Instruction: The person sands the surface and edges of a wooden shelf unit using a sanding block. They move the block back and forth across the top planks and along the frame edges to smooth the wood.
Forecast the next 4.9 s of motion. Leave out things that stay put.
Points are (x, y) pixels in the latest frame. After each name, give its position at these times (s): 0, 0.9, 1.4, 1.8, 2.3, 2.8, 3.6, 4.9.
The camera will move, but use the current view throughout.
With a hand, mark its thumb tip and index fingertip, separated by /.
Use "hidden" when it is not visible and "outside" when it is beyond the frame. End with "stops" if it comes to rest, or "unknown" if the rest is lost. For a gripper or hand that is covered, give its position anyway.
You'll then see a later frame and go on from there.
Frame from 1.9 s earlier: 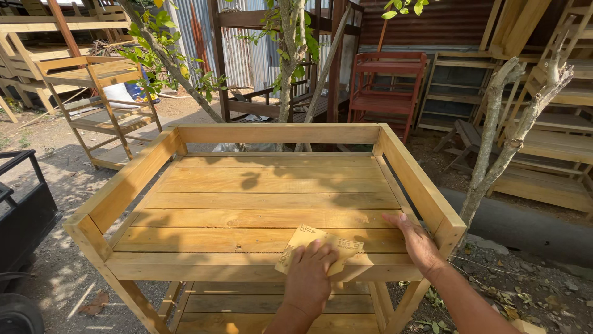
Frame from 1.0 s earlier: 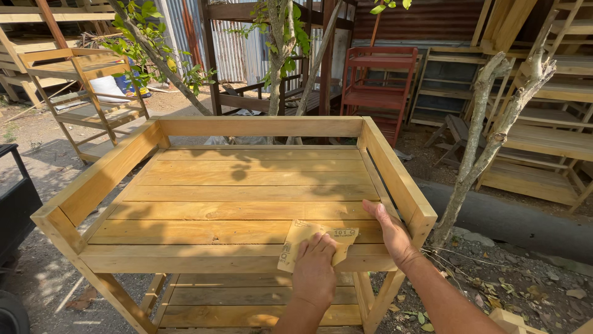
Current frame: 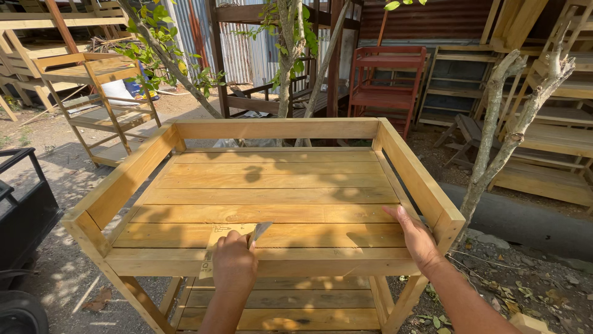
folded tan sandpaper sheet: (230, 241) (281, 229) (300, 231) (288, 231) (328, 231) (366, 231) (370, 232) (165, 228)
left hand: (254, 246)/(250, 243) (293, 248)/(302, 238) (321, 252)/(327, 245) (304, 249)/(314, 245) (346, 251)/(356, 246) (387, 253)/(391, 248) (394, 256)/(397, 253) (177, 256)/(188, 250)
right hand: (400, 208)/(386, 210) (385, 215)/(391, 215) (399, 212)/(397, 216) (423, 209)/(405, 204) (424, 211)/(407, 200) (440, 193)/(415, 178) (411, 198)/(400, 185) (319, 220)/(324, 209)

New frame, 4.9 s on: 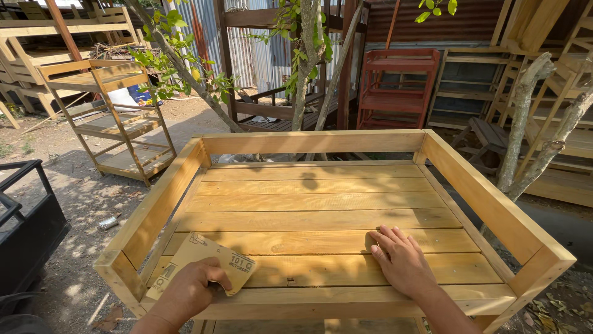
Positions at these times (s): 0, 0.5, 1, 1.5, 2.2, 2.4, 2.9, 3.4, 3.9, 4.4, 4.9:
folded tan sandpaper sheet: (204, 261) (187, 262) (187, 262) (313, 259) (253, 236) (213, 236) (305, 235) (361, 232) (306, 236) (403, 235) (399, 237)
left hand: (218, 292)/(231, 285) (187, 295)/(204, 286) (199, 298)/(211, 283) (322, 294)/(333, 289) (260, 257)/(269, 259) (228, 256)/(237, 254) (315, 257)/(326, 259) (378, 248)/(390, 248) (325, 264)/(329, 261) (422, 257)/(434, 254) (419, 255)/(431, 254)
right hand: (373, 247)/(374, 233) (357, 248)/(362, 229) (357, 248)/(364, 228) (359, 248)/(365, 229) (359, 247)/(363, 230) (384, 230)/(379, 227) (433, 233)/(424, 227) (480, 236)/(469, 233) (490, 236)/(477, 231) (499, 235)/(471, 227) (506, 236)/(479, 222)

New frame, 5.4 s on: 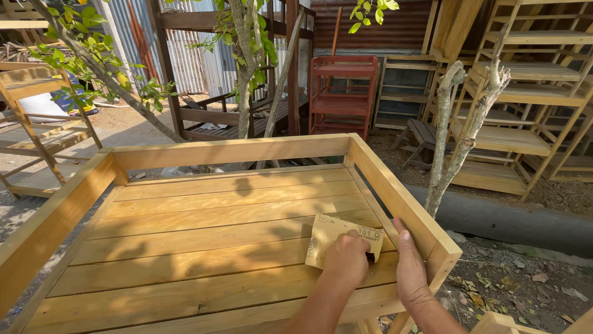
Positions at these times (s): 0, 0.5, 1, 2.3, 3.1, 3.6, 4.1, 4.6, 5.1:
folded tan sandpaper sheet: (341, 238) (149, 260) (143, 259) (140, 288) (134, 302) (108, 291) (101, 280) (125, 289) (141, 299)
left hand: (361, 255)/(369, 252) (163, 278)/(179, 274) (159, 283)/(168, 279) (162, 304)/(169, 272) (156, 317)/(158, 290) (131, 308)/(133, 277) (123, 291)/(128, 266) (147, 307)/(149, 279) (155, 318)/(163, 292)
right hand: (407, 230)/(396, 218) (389, 227)/(376, 224) (331, 236)/(324, 236) (298, 248)/(304, 232) (283, 258)/(298, 230) (257, 291)/(267, 250) (246, 301)/(259, 254) (237, 296)/(250, 255) (232, 295)/(239, 260)

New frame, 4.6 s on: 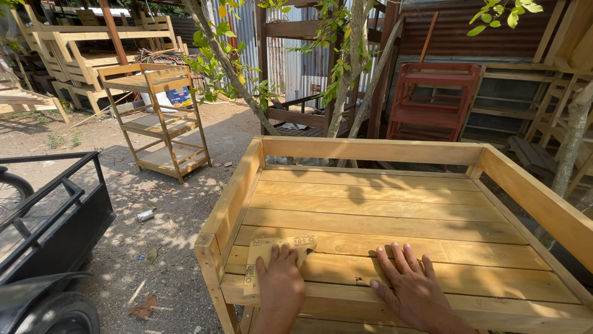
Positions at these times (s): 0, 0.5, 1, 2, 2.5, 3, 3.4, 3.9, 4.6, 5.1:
folded tan sandpaper sheet: (276, 255) (285, 266) (282, 271) (205, 209) (205, 212) (207, 221) (210, 248) (205, 254) (236, 206) (236, 209)
light wooden shelf unit with railed top: (375, 227) (375, 227) (375, 227) (375, 227) (371, 221) (367, 219) (365, 226) (368, 239) (383, 234) (383, 233)
left hand: (293, 273)/(292, 251) (297, 285)/(300, 264) (299, 285)/(300, 258) (209, 231)/(203, 213) (217, 229)/(209, 212) (215, 241)/(205, 221) (218, 262)/(210, 244) (211, 266)/(202, 245) (237, 242)/(231, 210) (237, 242)/(237, 211)
right hand: (374, 282)/(382, 248) (366, 280)/(369, 251) (338, 310)/(347, 248) (338, 300)/(357, 251) (331, 296)/(353, 240) (326, 281)/(346, 236) (324, 273)/(340, 237) (314, 309)/(333, 251) (342, 310)/(359, 245) (336, 306)/(352, 242)

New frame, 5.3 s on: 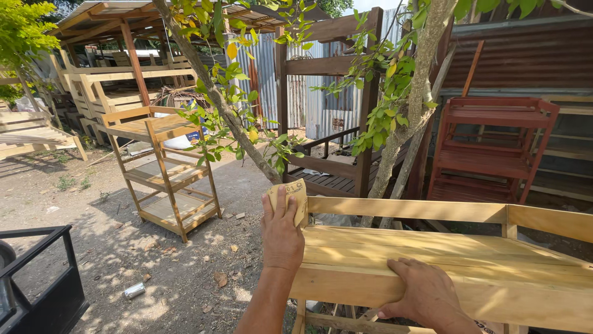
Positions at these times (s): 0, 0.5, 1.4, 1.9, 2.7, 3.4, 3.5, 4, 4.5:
folded tan sandpaper sheet: (289, 199) (284, 195) (283, 216) (256, 228) (253, 217) (247, 236) (246, 237) (244, 222) (246, 215)
light wooden shelf unit with railed top: (424, 254) (423, 254) (426, 254) (416, 253) (387, 229) (377, 226) stops
left hand: (293, 225)/(291, 198) (293, 208)/(288, 196) (295, 233)/(297, 209) (264, 246)/(269, 216) (262, 236)/(261, 220) (251, 257)/(242, 238) (249, 258)/(239, 240) (245, 251)/(237, 225) (250, 232)/(239, 216)
right hand: (381, 321)/(390, 264) (378, 306)/(388, 258) (404, 297)/(390, 268) (390, 307)/(375, 274) (358, 261)/(346, 240) (352, 261)/(337, 237) (351, 259)/(335, 237) (348, 262)/(337, 242) (316, 282)/(313, 246)

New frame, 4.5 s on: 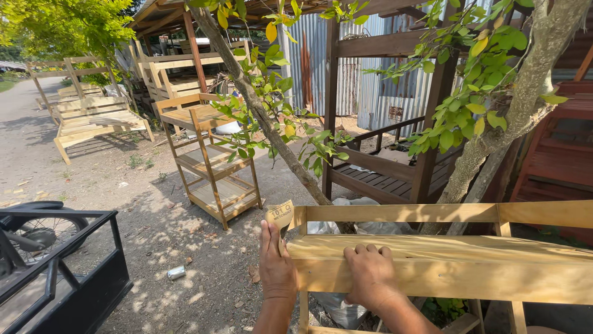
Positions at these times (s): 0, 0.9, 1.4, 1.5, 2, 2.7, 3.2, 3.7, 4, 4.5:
folded tan sandpaper sheet: (279, 219) (286, 217) (289, 218) (288, 234) (290, 229) (288, 203) (283, 200) (282, 198) (284, 205) (274, 225)
left hand: (282, 238)/(272, 219) (288, 250)/(283, 218) (287, 248)/(286, 215) (290, 261)/(285, 231) (290, 254)/(288, 226) (290, 231)/(283, 203) (287, 228)/(276, 201) (288, 222)/(276, 199) (287, 235)/(275, 209) (277, 232)/(280, 239)
right hand: (350, 304)/(350, 261) (333, 297)/(343, 250) (319, 283)/(340, 249) (318, 274)/(340, 254) (327, 246)/(346, 253) (332, 242)/(353, 257) stops

